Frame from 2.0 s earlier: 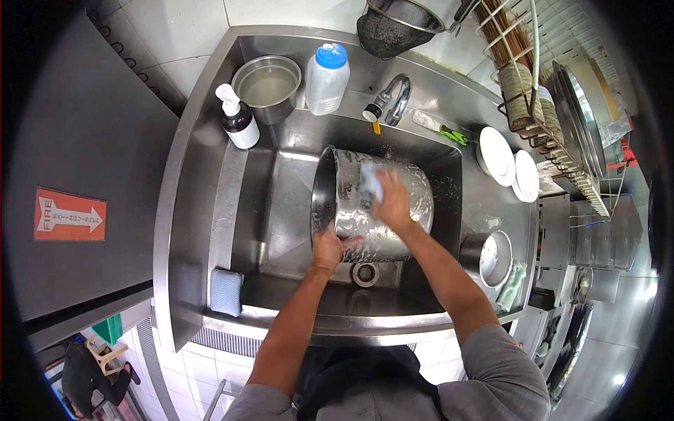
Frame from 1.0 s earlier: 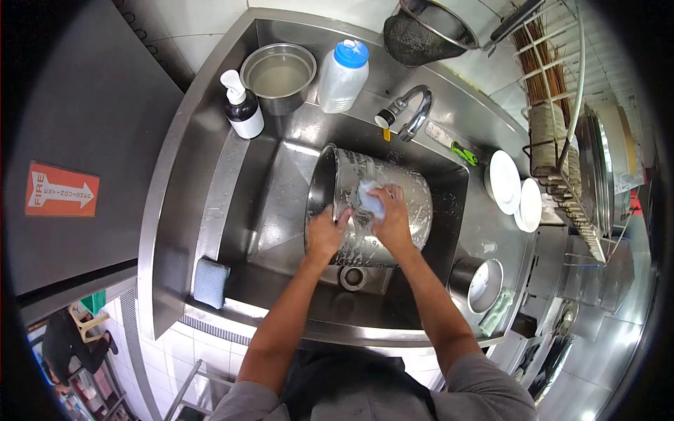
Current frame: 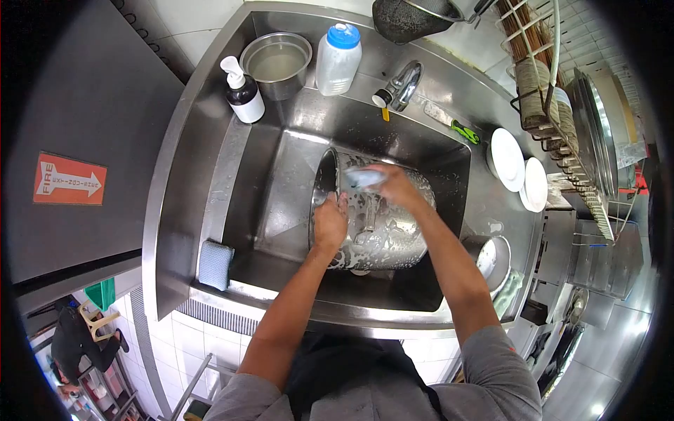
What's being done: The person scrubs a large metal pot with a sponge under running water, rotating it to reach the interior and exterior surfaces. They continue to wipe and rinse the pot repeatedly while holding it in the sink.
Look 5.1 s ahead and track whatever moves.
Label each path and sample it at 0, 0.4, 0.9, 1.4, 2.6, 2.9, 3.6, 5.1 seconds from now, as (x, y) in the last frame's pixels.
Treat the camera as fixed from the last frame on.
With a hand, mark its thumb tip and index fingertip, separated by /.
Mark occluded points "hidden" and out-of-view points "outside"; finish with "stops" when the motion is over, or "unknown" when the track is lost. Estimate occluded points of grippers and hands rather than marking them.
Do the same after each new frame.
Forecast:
large metal pot: (373, 210) (374, 215) (379, 215) (380, 216) (372, 212) (371, 213) (370, 209) (379, 199)
light blue sponge: (364, 178) (375, 170) (377, 237) (382, 213) (348, 208) (350, 190) (351, 203) (380, 218)
left hand: (344, 195)/(338, 202) (345, 199)/(338, 206) (347, 190)/(339, 198) (344, 189)/(337, 195) (342, 238)/(336, 225) (342, 244)/(339, 230) (346, 247)/(349, 233) (351, 258)/(345, 253)
right hand: (369, 187)/(366, 167) (375, 186)/(368, 168) (384, 254)/(381, 230) (392, 228)/(377, 214) (343, 230)/(353, 208) (341, 210)/(357, 190) (343, 216)/(353, 207) (370, 225)/(390, 211)

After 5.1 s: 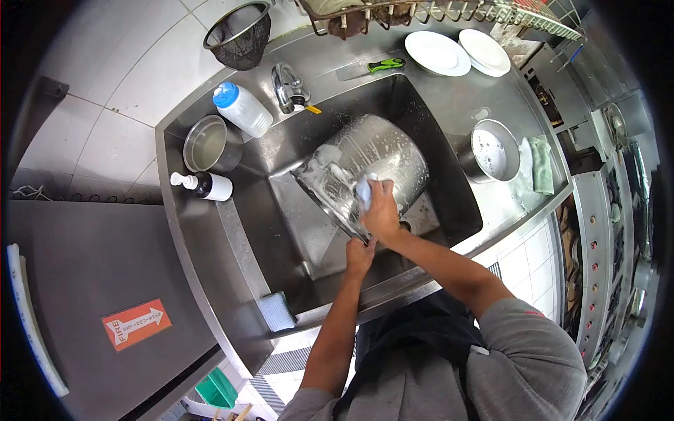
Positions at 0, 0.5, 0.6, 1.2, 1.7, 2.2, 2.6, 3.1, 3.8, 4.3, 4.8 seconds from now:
large metal pot: (362, 174) (360, 173) (362, 170) (363, 174) (363, 179) (371, 189) (368, 178) (370, 186) (361, 179) (359, 180) (356, 183)
light blue sponge: (364, 191) (387, 170) (370, 181) (340, 154) (412, 156) (409, 184) (384, 209) (484, 149) (365, 207) (341, 204) (341, 204)
left hand: (376, 236)/(370, 236) (383, 238)/(376, 236) (385, 237)/(376, 231) (329, 183)/(324, 181) (323, 191)/(326, 192) (333, 207)/(332, 210) (333, 191)/(333, 197) (336, 211)/(336, 213) (324, 204)/(338, 202) (309, 205)/(335, 201) (340, 215)/(339, 208)
right hand: (362, 201)/(367, 179) (382, 187)/(389, 169) (388, 177)/(387, 156) (360, 158)/(351, 142) (407, 186)/(401, 159) (411, 205)/(406, 181) (389, 226)/(385, 203) (491, 164)/(486, 144) (373, 219)/(359, 193) (352, 210)/(334, 198) (355, 210)/(339, 202)

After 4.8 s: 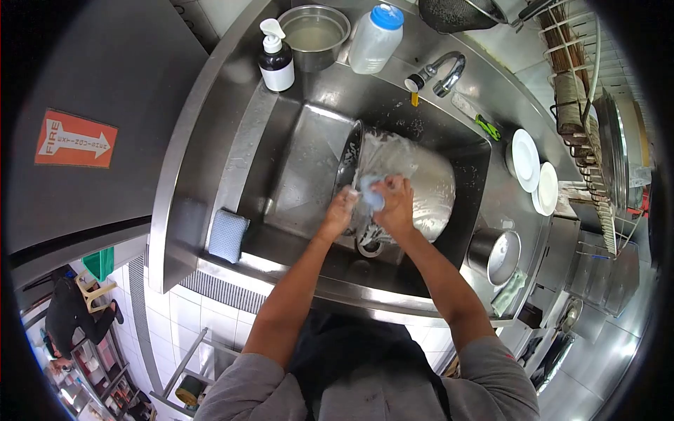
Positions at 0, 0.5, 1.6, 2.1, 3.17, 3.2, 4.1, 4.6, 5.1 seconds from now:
large metal pot: (396, 186) (395, 174) (394, 168) (401, 170) (396, 183) (396, 184) (405, 174) (410, 175) (403, 172)
light blue sponge: (372, 192) (361, 191) (392, 144) (386, 143) (377, 180) (396, 175) (360, 198) (373, 183) (444, 186)
left hand: (360, 198)/(361, 190) (347, 205)/(348, 197) (370, 171)/(375, 152) (360, 179)/(369, 156) (353, 185)/(353, 173) (356, 183)/(355, 171) (369, 145)/(366, 151) stops
right hand: (377, 206)/(373, 189) (368, 210)/(364, 187) (401, 146)/(392, 135) (384, 150)/(381, 136) (385, 184)/(391, 166) (395, 182)/(402, 164) (364, 211)/(361, 202) (370, 197)/(373, 180) (431, 186)/(446, 178)

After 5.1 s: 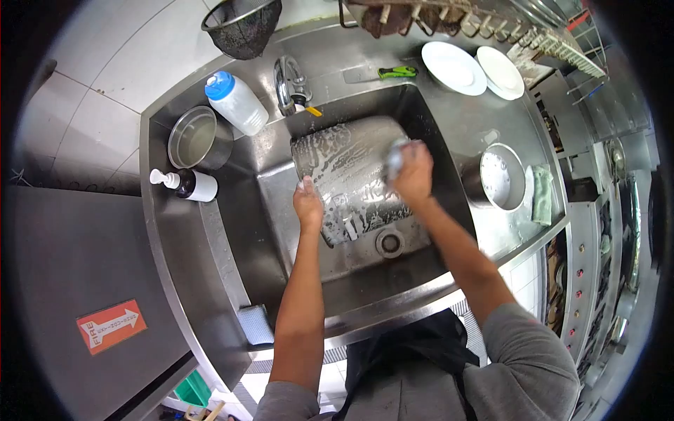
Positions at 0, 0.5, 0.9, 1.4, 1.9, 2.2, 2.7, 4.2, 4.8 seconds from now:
large metal pot: (354, 177) (355, 181) (355, 182) (354, 177) (356, 187) (353, 184) (345, 186) (340, 183) (348, 180)
light blue sponge: (396, 160) (368, 183) (367, 189) (316, 195) (406, 154) (411, 158) (390, 153) (296, 175) (394, 131)
left hand: (306, 178)/(312, 182) (310, 192)/(312, 195) (314, 202)/(319, 206) (319, 209)/(321, 210) (307, 185)/(312, 192) (312, 196)/(316, 201) (312, 207)/(316, 212) (296, 218)/(311, 212) (301, 176)/(303, 181)
right hand: (385, 170)/(391, 152) (369, 200)/(367, 175) (367, 205)/(366, 182) (316, 203)/(308, 181) (398, 172)/(404, 150) (403, 167)/(419, 149) (382, 162)/(392, 137) (302, 185)/(300, 166) (397, 143)/(405, 123)

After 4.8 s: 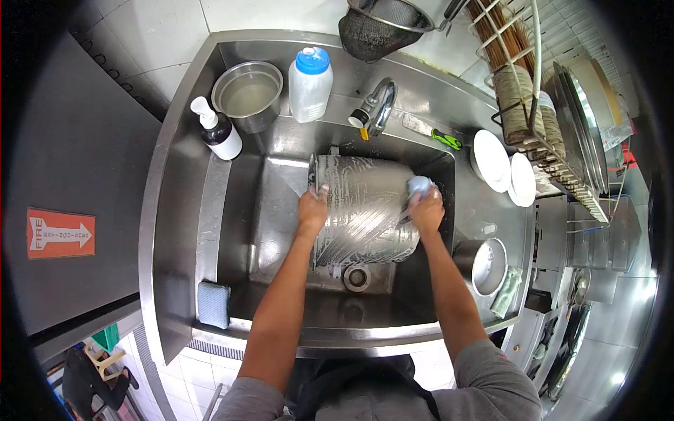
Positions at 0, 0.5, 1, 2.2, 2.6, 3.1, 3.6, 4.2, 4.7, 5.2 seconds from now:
large metal pot: (364, 210) (365, 222) (358, 216) (339, 204) (339, 201) (332, 201) (331, 197) (348, 202) (352, 206) (350, 208)
light blue sponge: (419, 187) (384, 173) (408, 216) (389, 162) (332, 199) (352, 178) (309, 189) (387, 163) (365, 168) (356, 152)
left hand: (326, 185)/(322, 190) (325, 241)/(324, 245) (316, 210)/(315, 210) (303, 217)/(300, 226) (306, 215)/(301, 218) (305, 215)/(300, 215) (307, 218)/(301, 218) (311, 203)/(295, 186) (332, 165)/(321, 168) (302, 181)/(300, 180)
right hand: (417, 198)/(431, 185) (387, 181)/(395, 167) (404, 228)/(423, 214) (389, 165)/(397, 161) (333, 211)/(345, 188) (350, 188)/(363, 170) (318, 199)/(309, 178) (388, 174)/(396, 162) (373, 176)/(381, 159) (363, 150)/(360, 138)

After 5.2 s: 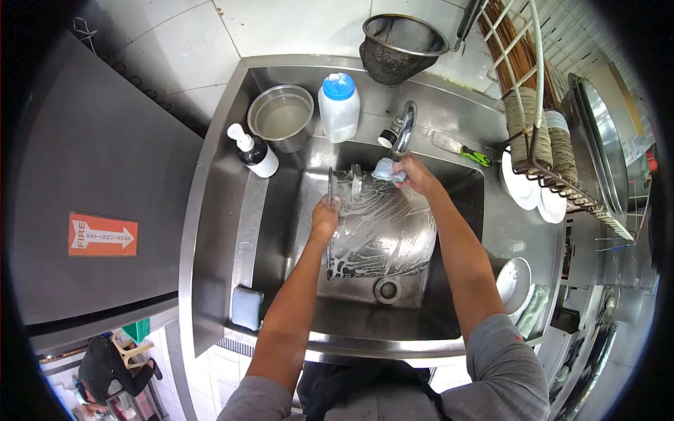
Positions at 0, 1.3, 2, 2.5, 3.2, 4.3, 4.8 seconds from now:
light blue sponge: (386, 171) (354, 190) (357, 190) (362, 183) (355, 202) (349, 235) (356, 205)
left hand: (335, 198)/(333, 197) (338, 209)/(333, 217) (341, 229)/(336, 240) (342, 230)/(335, 239) (346, 223)/(345, 230) (342, 234)/(345, 241) (349, 256)/(348, 258)
right hand: (392, 170)/(390, 157) (350, 195)/(353, 179) (354, 192)/(357, 175) (358, 187)/(360, 173) (354, 219)/(352, 200) (352, 244)/(357, 229) (358, 216)/(367, 206)

